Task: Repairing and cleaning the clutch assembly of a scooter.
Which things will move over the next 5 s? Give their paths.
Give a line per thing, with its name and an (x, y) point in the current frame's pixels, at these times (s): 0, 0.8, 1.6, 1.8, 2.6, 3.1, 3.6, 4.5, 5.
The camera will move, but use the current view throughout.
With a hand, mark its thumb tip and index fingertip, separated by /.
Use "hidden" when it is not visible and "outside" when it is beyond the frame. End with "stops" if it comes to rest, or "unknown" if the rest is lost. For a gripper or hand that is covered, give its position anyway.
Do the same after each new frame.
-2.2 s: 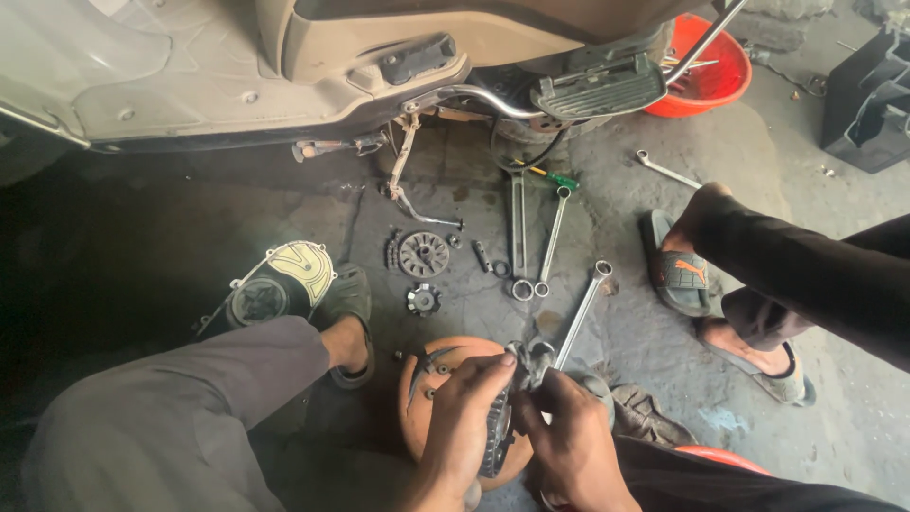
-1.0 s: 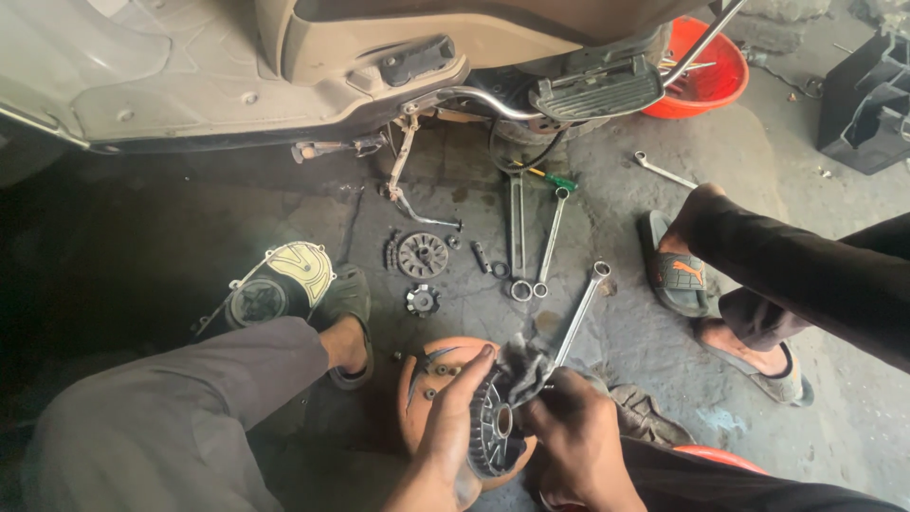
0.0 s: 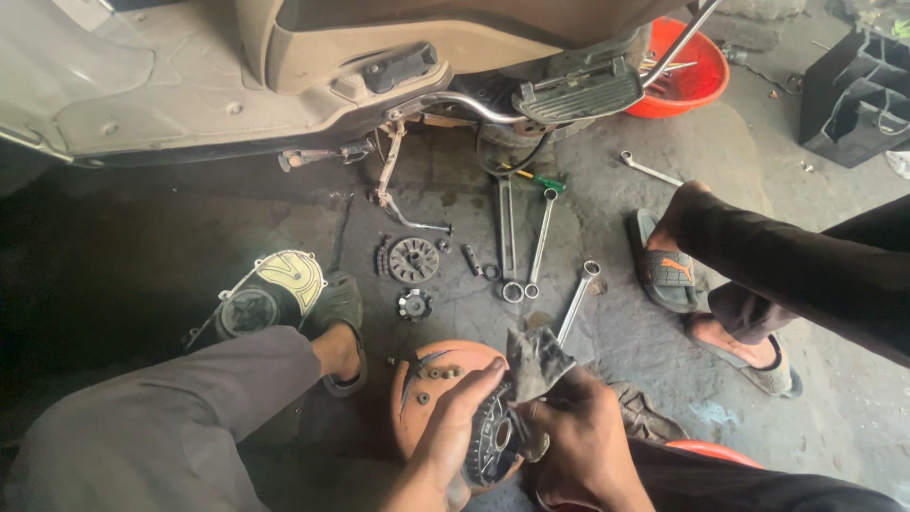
round ribbed metal variator pulley: (493, 432) (482, 399) (494, 410) (481, 396) (475, 399) (468, 404) (445, 381) (487, 403) (503, 422)
dirty grey cleaning rag: (536, 370) (547, 363) (537, 370) (561, 362) (545, 406) (486, 410) (531, 404) (560, 377) (553, 373)
left hand: (490, 363)/(517, 381) (455, 330)/(488, 342) (497, 351)/(517, 360) (458, 330)/(489, 331) (440, 341)/(485, 326) (474, 357)/(493, 350) (401, 324)/(458, 316) (468, 365)/(497, 333) (520, 372)/(523, 353)
right hand: (523, 404)/(525, 378) (570, 365)/(554, 344) (526, 395)/(530, 374) (562, 369)/(553, 358) (503, 434)/(529, 398) (473, 467)/(472, 429) (575, 445)/(537, 421) (573, 400)/(572, 358) (526, 398)/(536, 369)

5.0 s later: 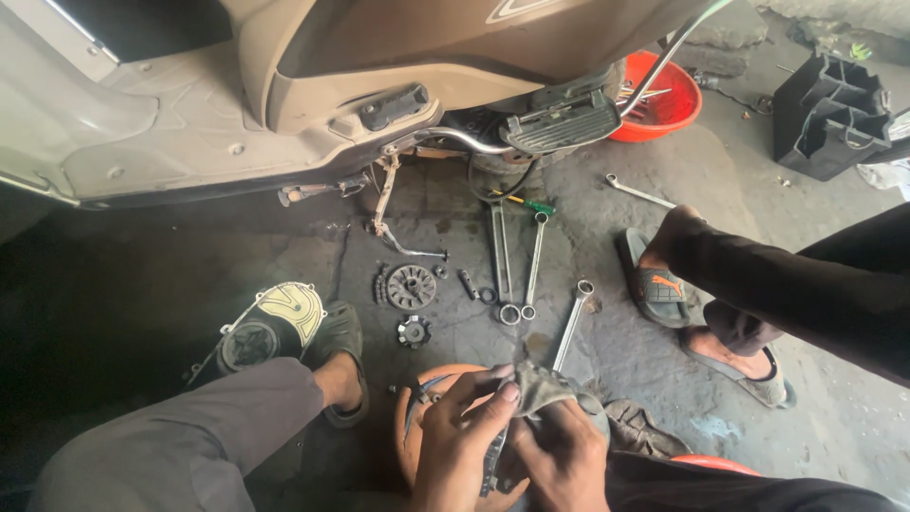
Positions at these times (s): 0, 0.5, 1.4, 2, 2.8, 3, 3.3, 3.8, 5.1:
round ribbed metal variator pulley: (496, 444) (490, 441) (512, 425) (442, 409) (501, 424) (450, 419) (430, 405) (467, 414) (461, 415)
dirty grey cleaning rag: (543, 394) (511, 430) (540, 410) (525, 409) (529, 412) (502, 427) (513, 418) (498, 428) (493, 422)
left hand: (511, 394)/(513, 375) (501, 390)/(501, 377) (537, 445)/(529, 393) (419, 373)/(450, 344) (517, 432)/(518, 388) (445, 387)/(467, 361) (400, 373)/(434, 340) (467, 404)/(473, 359) (457, 391)/(461, 354)
right hand: (519, 420)/(528, 390) (517, 420)/(510, 401) (516, 426)/(510, 407) (553, 410)/(538, 385) (511, 421)/(504, 404) (521, 420)/(505, 403) (543, 405)/(515, 382) (496, 435)/(494, 407) (506, 421)/(499, 404)

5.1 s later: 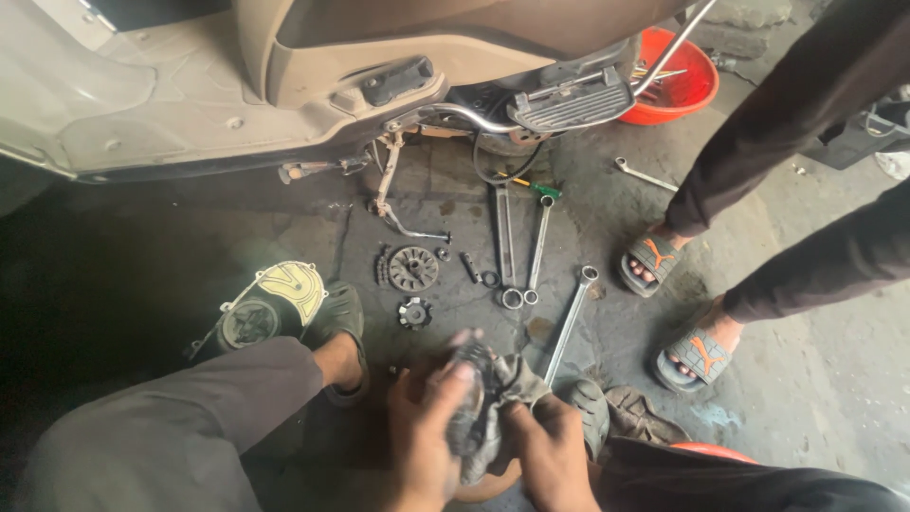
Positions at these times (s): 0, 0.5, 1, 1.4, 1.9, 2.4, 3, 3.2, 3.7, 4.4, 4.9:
round ribbed metal variator pulley: (469, 398) (440, 398) (439, 389) (444, 389) (450, 390) (459, 402) (461, 396) (447, 390) (441, 390) (443, 379) (438, 375)
dirty grey cleaning rag: (500, 405) (517, 409) (513, 391) (531, 410) (516, 403) (487, 413) (477, 469) (500, 461) (521, 417) (641, 456) (552, 433)
left hand: (466, 374)/(470, 337) (395, 393)/(437, 331) (414, 381)/(438, 324) (428, 379)/(446, 327) (440, 375)/(455, 328) (467, 374)/(475, 341) (464, 370)/(476, 337) (434, 368)/(455, 325) (429, 370)/(450, 323) (413, 348)/(446, 311) (403, 343)/(440, 309)
right hand: (514, 405)/(507, 388) (552, 388)/(521, 371) (527, 416)/(516, 415) (541, 391)/(526, 396) (523, 436)/(524, 409) (490, 458)/(478, 419) (496, 456)/(474, 433) (530, 437)/(514, 417) (563, 401)/(532, 395) (587, 386)/(547, 382) (590, 386)/(542, 393)

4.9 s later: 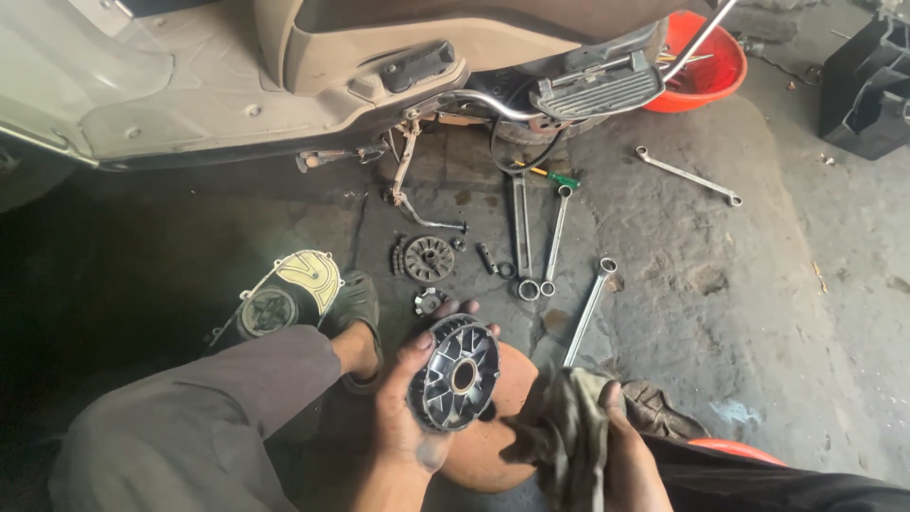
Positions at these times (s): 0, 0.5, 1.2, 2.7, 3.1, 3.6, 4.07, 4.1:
round ribbed metal variator pulley: (455, 374) (462, 372) (461, 371) (478, 377) (493, 389) (484, 386) stops
dirty grey cleaning rag: (569, 434) (531, 411) (515, 431) (553, 426) (526, 387) (567, 420) (513, 393) (511, 393)
left hand: (420, 342)/(457, 306) (440, 339)/(468, 306) (418, 339)/(454, 304) (463, 345)/(483, 307) (509, 359)/(512, 328) (481, 339)/(496, 318) stops
right hand: (609, 388)/(558, 392) (544, 411)/(542, 399) (687, 452)/(656, 409) (560, 397)/(552, 387) (510, 427)/(500, 399) (551, 407)/(563, 402) (502, 427)/(500, 396) (499, 431)/(497, 397)

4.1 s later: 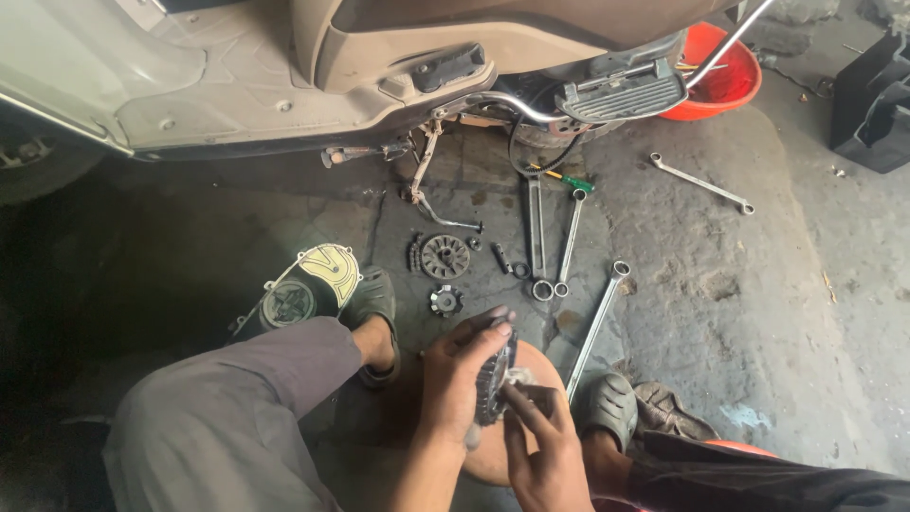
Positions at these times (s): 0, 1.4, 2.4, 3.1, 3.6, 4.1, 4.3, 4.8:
round ribbed metal variator pulley: (495, 374) (516, 380) (514, 380) (513, 385) (510, 389) (508, 389) (512, 395) (521, 399)
dirty grey cleaning rag: (520, 384) (569, 391) (565, 382) (529, 416) (532, 422) (526, 418) (531, 443) (537, 447)
left hand: (499, 330)/(506, 311) (512, 342)/(526, 317) (513, 340)/(525, 320) (520, 346)/(527, 328) (514, 349)/(523, 335) (512, 350)/(519, 333) (527, 360)/(531, 340) (538, 372)/(541, 348)
right hand: (509, 420)/(507, 387) (574, 379)/(563, 366) (541, 404)/(538, 375) (532, 397)/(532, 385) (533, 403)/(527, 392) (525, 400)/(522, 387) (528, 394)/(529, 395) (534, 390)/(536, 401)

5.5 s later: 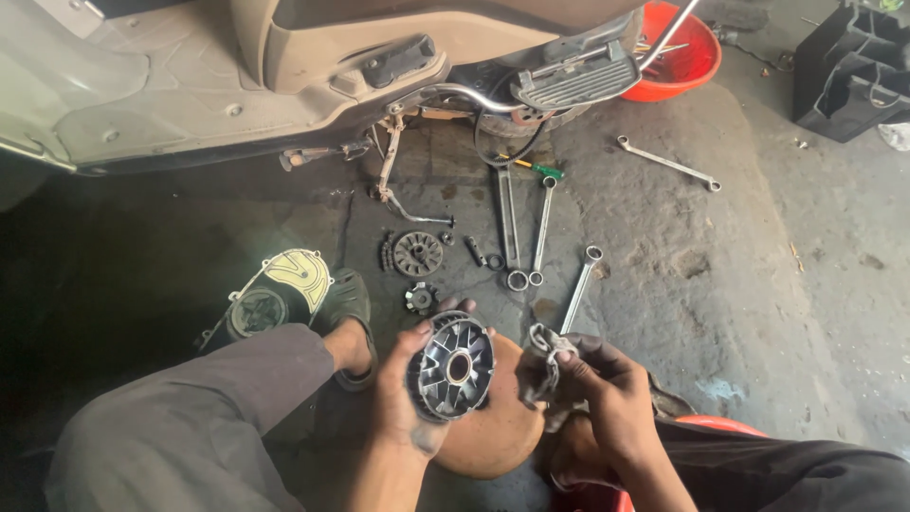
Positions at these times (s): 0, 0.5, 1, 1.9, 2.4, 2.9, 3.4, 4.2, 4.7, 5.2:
round ribbed metal variator pulley: (452, 366) (457, 367) (456, 369) (458, 377) (449, 388) (448, 393) (440, 375) (460, 399) (440, 368) (462, 382)
dirty grey cleaning rag: (552, 366) (540, 410) (526, 395) (507, 374) (491, 380) (496, 384) (508, 390) (489, 402) (536, 389) (484, 417)
left hand: (424, 331)/(457, 305) (433, 329)/(461, 304) (433, 330)/(463, 303) (462, 334)/(475, 318) (451, 340)/(472, 338) (449, 342)/(477, 340) (425, 323)/(459, 311) (471, 350)/(485, 355) (403, 326)/(453, 302) (458, 347)/(485, 325)
right hand: (567, 358)/(558, 348) (555, 368)/(542, 358) (558, 359)/(511, 367) (501, 422)/(496, 399) (495, 431)/(481, 406) (500, 426)/(488, 404) (548, 376)/(524, 362) (498, 449)/(490, 418) (567, 403)/(557, 373) (485, 451)/(488, 413)

